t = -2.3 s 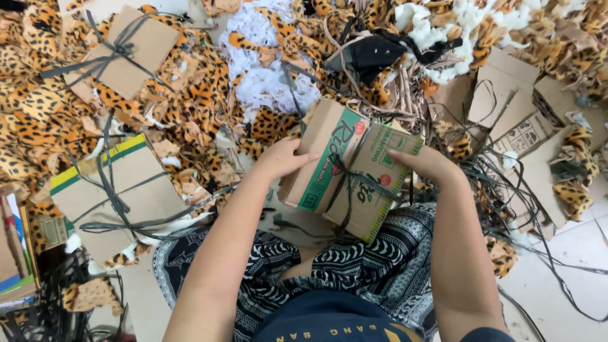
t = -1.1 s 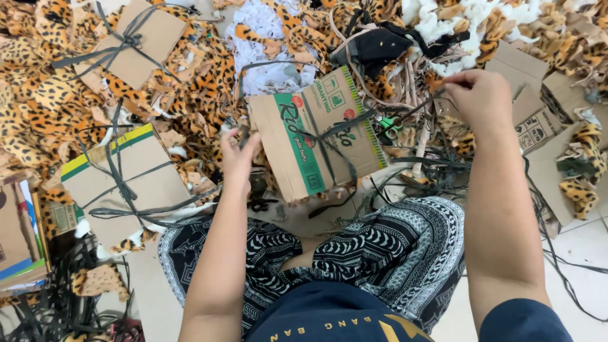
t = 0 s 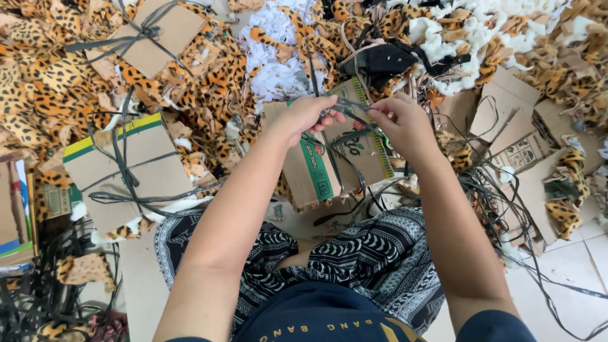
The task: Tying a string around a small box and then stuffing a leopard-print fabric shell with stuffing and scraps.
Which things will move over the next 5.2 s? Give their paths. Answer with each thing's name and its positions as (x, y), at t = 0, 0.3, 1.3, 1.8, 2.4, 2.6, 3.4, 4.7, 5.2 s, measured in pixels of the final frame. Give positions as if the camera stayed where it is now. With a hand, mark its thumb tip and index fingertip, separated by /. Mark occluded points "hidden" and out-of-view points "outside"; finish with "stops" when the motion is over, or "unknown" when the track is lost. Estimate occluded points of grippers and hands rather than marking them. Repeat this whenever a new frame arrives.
black tying string: (342, 109) (346, 111) (325, 128) (328, 135) (330, 143) (327, 134) (330, 147) (320, 129) (325, 131)
left hand: (336, 98)/(341, 120) (343, 103)/(347, 102) (298, 126)/(283, 137) (328, 141)/(305, 113) (322, 161)/(323, 141) (340, 135)/(326, 133) (304, 133)/(306, 138) (329, 125)/(313, 103) (325, 99)/(318, 85)
right hand: (372, 114)/(374, 111) (359, 98)/(355, 104) (363, 79)/(359, 98) (324, 115)/(322, 121) (334, 117)/(333, 126) (331, 119)/(337, 129) (392, 110)/(389, 115) (318, 135)/(321, 135) (320, 143)/(326, 142)

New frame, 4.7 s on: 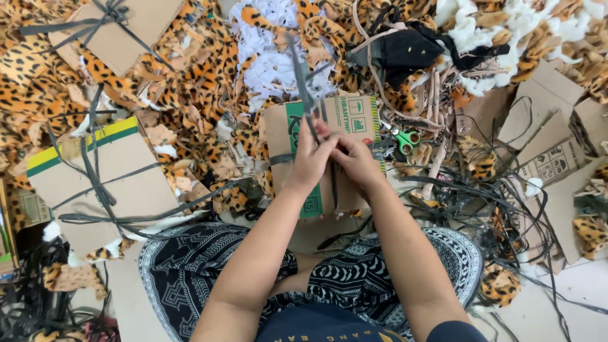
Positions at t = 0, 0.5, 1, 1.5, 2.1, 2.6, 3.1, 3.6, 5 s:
black tying string: (323, 141) (332, 144) (331, 152) (336, 155) (333, 153) (337, 151) (324, 159) (324, 160) (320, 165)
left hand: (335, 138)/(315, 111) (330, 109)/(322, 92) (327, 150)/(327, 146) (325, 145)/(327, 159) (318, 130)/(322, 139) (328, 143)/(331, 150) (324, 143)/(328, 150) (325, 147)/(319, 140) (315, 156)/(315, 155)
right hand: (321, 147)/(324, 148) (323, 154)/(330, 152) (326, 148)/(333, 148) (336, 133)/(336, 143) (343, 132)/(338, 139) (333, 140)/(335, 145) (326, 163)/(329, 146) (326, 150)/(334, 144) (334, 143)/(345, 136)

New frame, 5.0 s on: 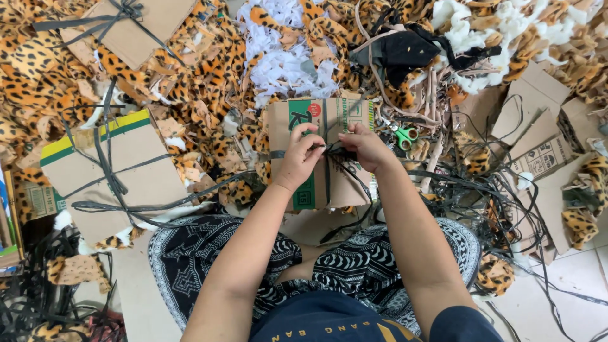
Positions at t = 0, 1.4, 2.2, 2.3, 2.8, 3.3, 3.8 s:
cardboard bundle with green Rio stripe: (321, 154) (325, 153) (327, 151) (329, 150) (327, 164) (271, 122) outside
black tying string: (330, 150) (329, 170) stops
left hand: (322, 146)/(322, 145) (282, 134)/(270, 151) (296, 190)/(266, 158) (300, 190)/(266, 151) (302, 164)/(276, 161) (238, 148)/(206, 134) (62, 11)/(42, 17)
right hand: (339, 135)/(350, 129) (378, 132)/(367, 151) (361, 177)/(364, 162) (364, 181)/(366, 166) (355, 155)/(378, 164) (346, 144)/(350, 104) outside

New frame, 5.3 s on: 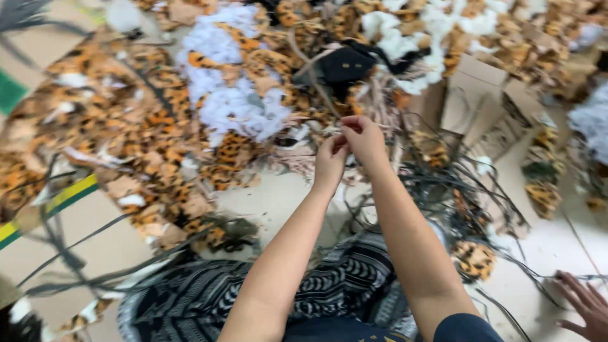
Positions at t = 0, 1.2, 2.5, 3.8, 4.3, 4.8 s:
plain cardboard square: (473, 95) (394, 122) (209, 175) (209, 175) (215, 169) (289, 183)
long black string: hidden hidden (315, 173) (283, 174) (276, 208) (247, 190)
left hand: (353, 144)/(351, 135) (335, 154)/(352, 130) (321, 186)/(322, 183) (247, 183)/(246, 186) (264, 214)/(264, 214) (246, 194)/(247, 193)
right hand: (343, 130)/(342, 121) (344, 159)/(356, 137) (310, 165)/(312, 172) (315, 170)/(312, 167) (249, 165)/(258, 161) (328, 196)/(329, 180)

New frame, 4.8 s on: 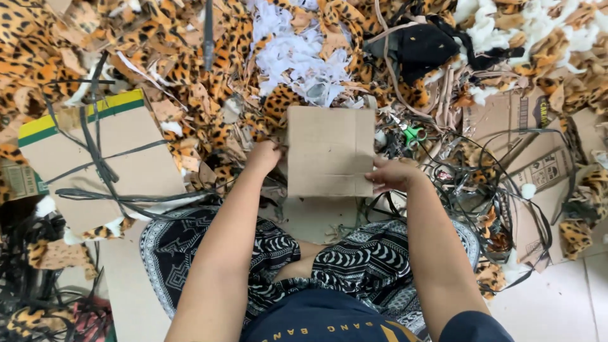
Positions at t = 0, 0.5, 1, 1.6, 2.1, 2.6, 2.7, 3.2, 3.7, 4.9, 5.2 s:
plain cardboard square: (331, 152) (333, 162) (330, 168) (328, 181) stops
long black string: (283, 148) (287, 165) (285, 169) (285, 181) (274, 166) (274, 166) (274, 166) hidden hidden hidden hidden
leopard-print fabric strip: hidden hidden hidden hidden hidden hidden hidden (442, 78) (482, 37) (372, 11) (367, 82)
left hand: (280, 152)/(279, 151) (279, 165)/(280, 167) (281, 169)/(276, 173) (280, 181)/(272, 193) (313, 218)/(310, 174) (314, 217)/(310, 172) (315, 217)/(312, 173) (332, 161)/(336, 146) (389, 127)/(396, 117) (368, 16)/outside (362, 83)/(364, 78)
right hand: (364, 176)/(366, 161) (368, 178)/(373, 171) (368, 182)/(373, 178) (326, 210)/(318, 170) (326, 211)/(319, 172) (325, 209)/(319, 171) (322, 201)/(322, 171) (419, 88)/(425, 83) (517, 20)/(529, 17) (379, 10)/outside (362, 89)/(366, 67)

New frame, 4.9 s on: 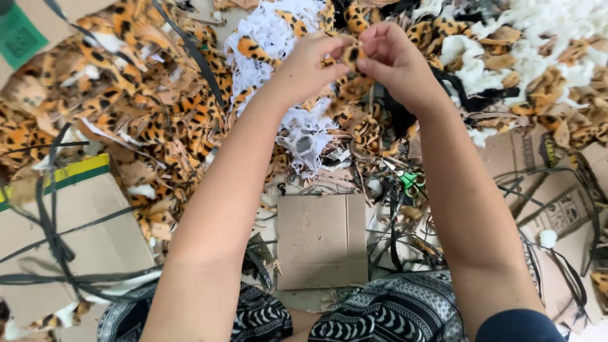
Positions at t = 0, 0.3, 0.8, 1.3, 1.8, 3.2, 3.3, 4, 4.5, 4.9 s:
leopard-print fabric strip: (351, 65) (352, 145) (330, 225) (345, 233) (332, 222) (327, 205) (327, 203) (311, 206) stops
small leopard-print fabric scrap: (266, 154) (266, 154) (266, 154) (266, 154) (266, 154) (266, 154) (266, 154) (271, 157) (267, 130) (310, 163)
left hand: (349, 69)/(359, 46) (347, 142)/(349, 135) (305, 218)/(311, 218) (337, 238)/(328, 227) (297, 218)/(295, 206) (327, 207)/(320, 197) (339, 210)/(327, 193) (287, 189)/(290, 184) (251, 133)/(251, 135) (273, 183)/(271, 177)
right hand: (360, 63)/(361, 44) (348, 147)/(350, 123) (340, 226)/(340, 209) (349, 216)/(354, 204) (364, 218)/(360, 212) (347, 198)/(347, 193) (344, 202)/(342, 197) (295, 170)/(290, 164) (286, 122)/(282, 127) (313, 169)/(316, 143)

